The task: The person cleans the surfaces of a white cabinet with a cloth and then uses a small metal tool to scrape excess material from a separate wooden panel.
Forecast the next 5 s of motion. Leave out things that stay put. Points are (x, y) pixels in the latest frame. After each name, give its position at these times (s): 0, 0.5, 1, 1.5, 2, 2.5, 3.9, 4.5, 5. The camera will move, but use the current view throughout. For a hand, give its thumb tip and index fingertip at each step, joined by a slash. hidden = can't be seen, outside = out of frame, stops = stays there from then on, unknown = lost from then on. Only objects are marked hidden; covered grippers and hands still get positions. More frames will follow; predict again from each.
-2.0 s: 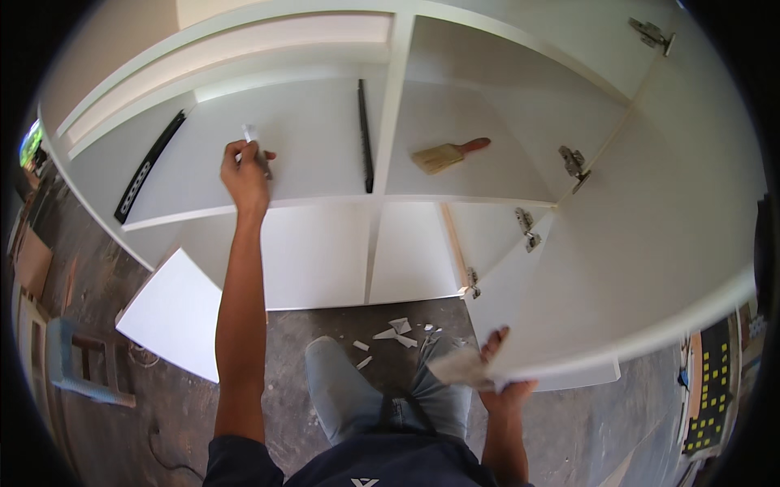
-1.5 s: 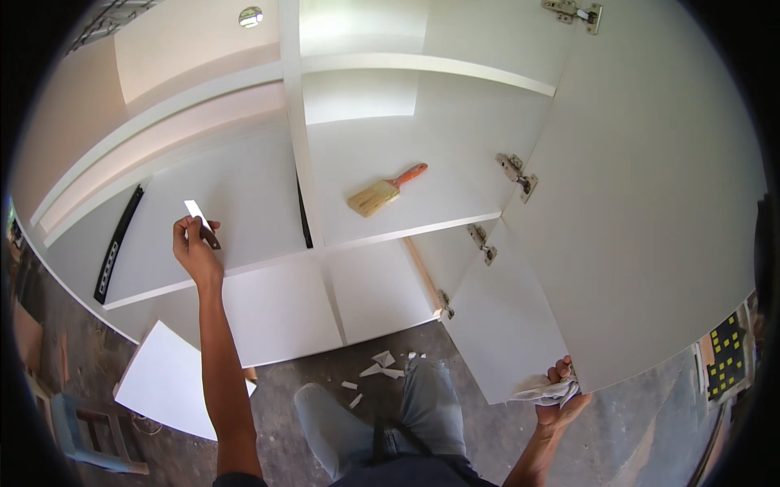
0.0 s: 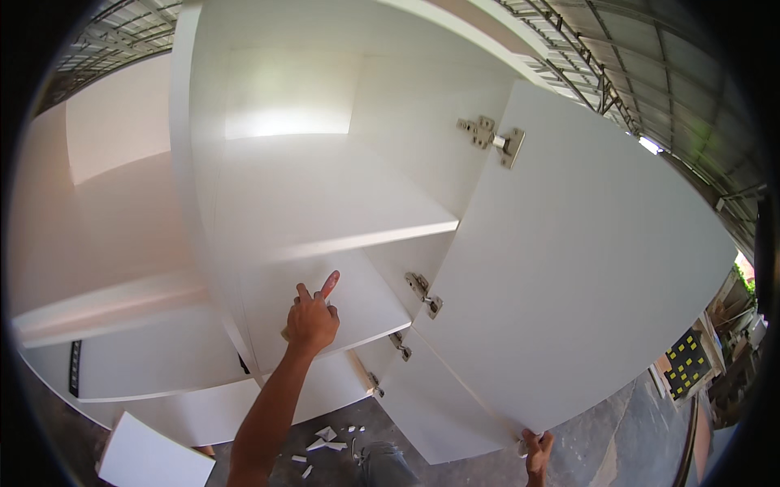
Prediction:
paintbrush with orange handle: (313, 309) (300, 427) outside outside outside (103, 459) (190, 181) (185, 161) (185, 161)
crumpled white cloth: (524, 444) (508, 453) (446, 480) outside (497, 466) (466, 477) (183, 236) (189, 175) (189, 175)
large white cabinet door: (573, 262) (558, 302) (507, 342) (397, 215) stops
small white cabinet door: (439, 408) (439, 408) (424, 436) (358, 385) stops
left hand: (332, 310)/(321, 305) (299, 441)/(298, 444) outside outside outside unknown
right hand: (524, 435)/(530, 430) (508, 447)/(512, 437) outside outside (495, 448)/(481, 449) (454, 448)/(437, 452) (196, 207)/(199, 212) (182, 270)/(185, 239) (415, 478)/(412, 478)

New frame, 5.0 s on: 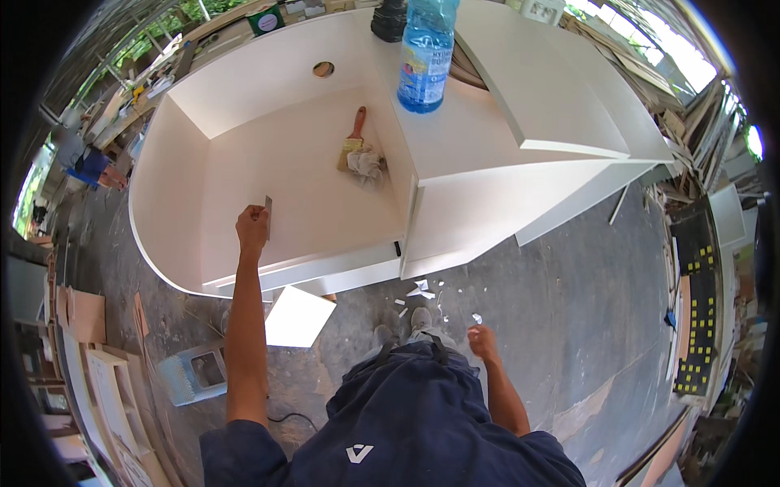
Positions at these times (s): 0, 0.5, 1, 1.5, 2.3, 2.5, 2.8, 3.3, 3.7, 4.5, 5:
left hand: (263, 210)/(262, 211) (252, 204)/(246, 197) (430, 312)/(432, 307) unknown
right hand: (466, 333)/(464, 332) (473, 375)/(470, 376) (493, 381)/(489, 381) (526, 417)/(523, 415) (541, 440)/(541, 438) (541, 422)/(539, 421) (581, 393)/(577, 395) (679, 337)/(677, 337) (695, 293)/(693, 294) (731, 209)/(735, 204) (732, 210)/(733, 202)

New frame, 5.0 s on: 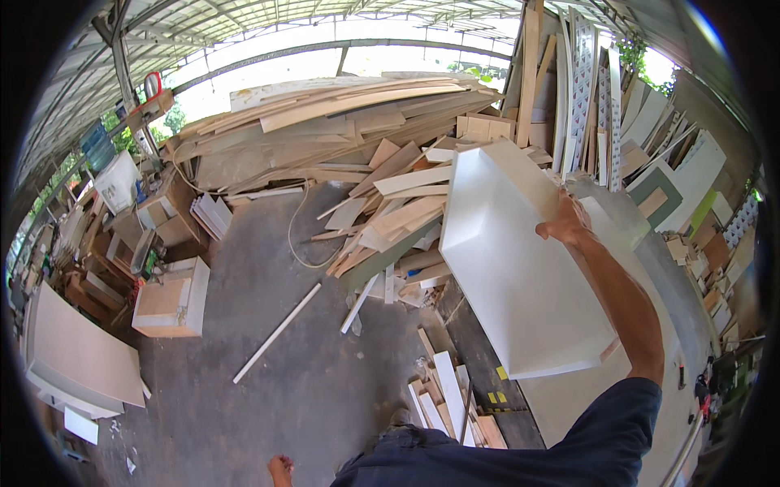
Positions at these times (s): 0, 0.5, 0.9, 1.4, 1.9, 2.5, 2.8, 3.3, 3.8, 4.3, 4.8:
wooden drawer with white interior: (524, 262) (422, 281) (276, 335) (225, 417) (285, 426) (255, 448) outside outside outside hidden hidden
left hand: (277, 454)/(281, 455) (316, 390)/(307, 368) (217, 417)/(182, 390) outside (216, 464)/(209, 436) outside/(163, 466) outside unknown
right hand: (543, 231)/(555, 191) (545, 392)/(604, 255) outside/(475, 458) outside/(344, 466) outside/(306, 438) (366, 409)/(367, 345) outside/(192, 478) outside/(164, 482) outside (163, 469)/(177, 474) outside

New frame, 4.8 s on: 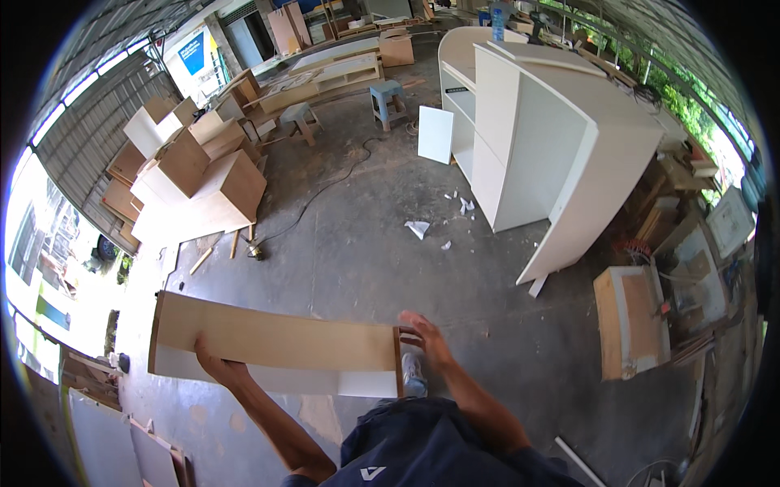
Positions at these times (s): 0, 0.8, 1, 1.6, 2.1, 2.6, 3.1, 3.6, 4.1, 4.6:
wooden drawer with white interior: (278, 347) (342, 126) (350, 102) (341, 75) (322, 99) (314, 125) (308, 137) (289, 131) (310, 116) (353, 99)
blue plastic stool with woven top: (389, 103) (389, 103) (389, 103) (389, 103) (389, 103) (390, 101) (364, 97) (373, 138) (375, 161) (392, 146)
left hand: (203, 334)/(207, 320) (289, 101)/(296, 101) (305, 77)/(310, 78) (325, 68)/(324, 70) (308, 92)/(307, 96) (301, 104)/(298, 111) (283, 122)/(280, 130) (272, 113)/(264, 122) (285, 97)/(285, 102) (335, 87)/(339, 91)
right hand: (417, 321)/(405, 317) (399, 177)/(400, 161) (394, 139)/(403, 133) (375, 89)/(373, 91) (399, 115)/(394, 120) (393, 103)/(401, 110) (372, 104)/(379, 107) (380, 146)/(388, 154) (380, 175)/(385, 185) (434, 149)/(434, 149)

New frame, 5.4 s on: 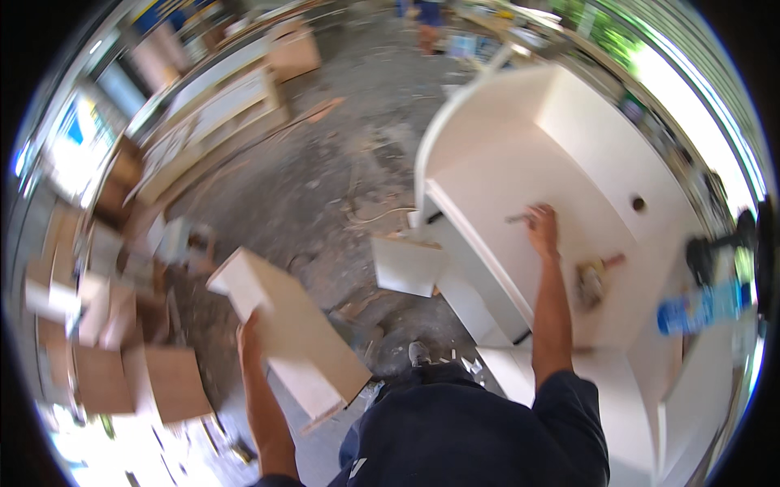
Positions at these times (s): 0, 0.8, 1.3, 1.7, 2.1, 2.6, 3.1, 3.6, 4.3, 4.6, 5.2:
small metal scraper blade: (520, 218) (521, 240) (518, 272) (394, 252) (265, 256) (247, 260) (248, 257) (248, 256) (250, 262) (254, 266) (255, 270)
left hand: (255, 309)/(263, 312) (286, 289)/(252, 280) (293, 293)/(262, 278) (275, 269)/(247, 255) (288, 324)/(270, 312) (253, 281)/(239, 268) (253, 275)/(237, 264) (253, 275)/(239, 264) (256, 281)/(243, 271) stops
right hand: (531, 222)/(531, 212) (527, 253)/(529, 244) (524, 278)/(526, 273) (397, 256)/(398, 254) (254, 253)/(256, 253) (246, 259)/(247, 257) (246, 255)/(248, 254) (245, 255)/(247, 254) (252, 261)/(252, 260) stops

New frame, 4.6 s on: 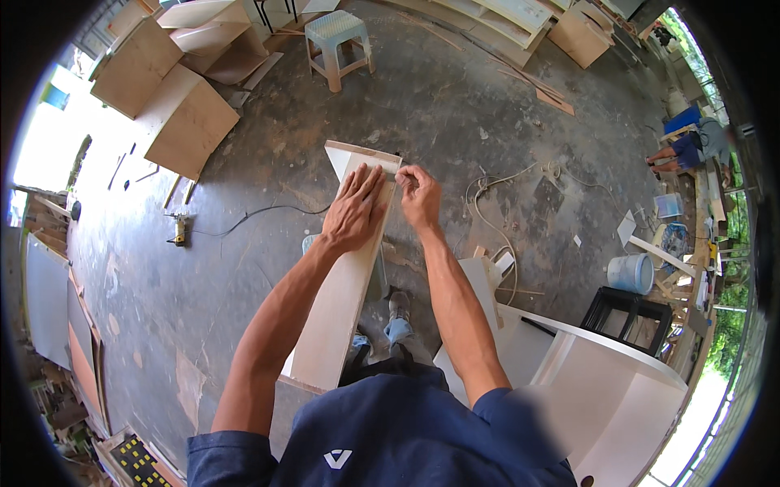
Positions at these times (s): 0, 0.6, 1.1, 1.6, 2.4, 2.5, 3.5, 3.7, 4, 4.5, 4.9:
small metal scraper blade: (394, 175) (390, 180) (384, 205) (392, 173) (392, 171) (388, 178) (379, 219) (380, 222) (369, 253) (375, 237) (382, 214)
left hand: (382, 201)/(381, 172) (378, 203)/(379, 176) (369, 230)/(372, 202) (377, 201)/(380, 173) (377, 198)/(381, 171) (375, 203)/(379, 176) (360, 244)/(368, 215) (361, 246)/(369, 218) (350, 278)/(356, 248) (358, 260)/(366, 232) (364, 239)/(373, 212)
right hand: (400, 172)/(400, 172) (398, 179)/(398, 177) (391, 203)/(393, 202) (399, 174)/(400, 175) (400, 171)/(400, 171) (398, 177)/(398, 177) (387, 218)/(388, 217) (389, 222)/(388, 222) (381, 252)/(379, 250) (387, 235)/(387, 234) (393, 211)/(394, 212)

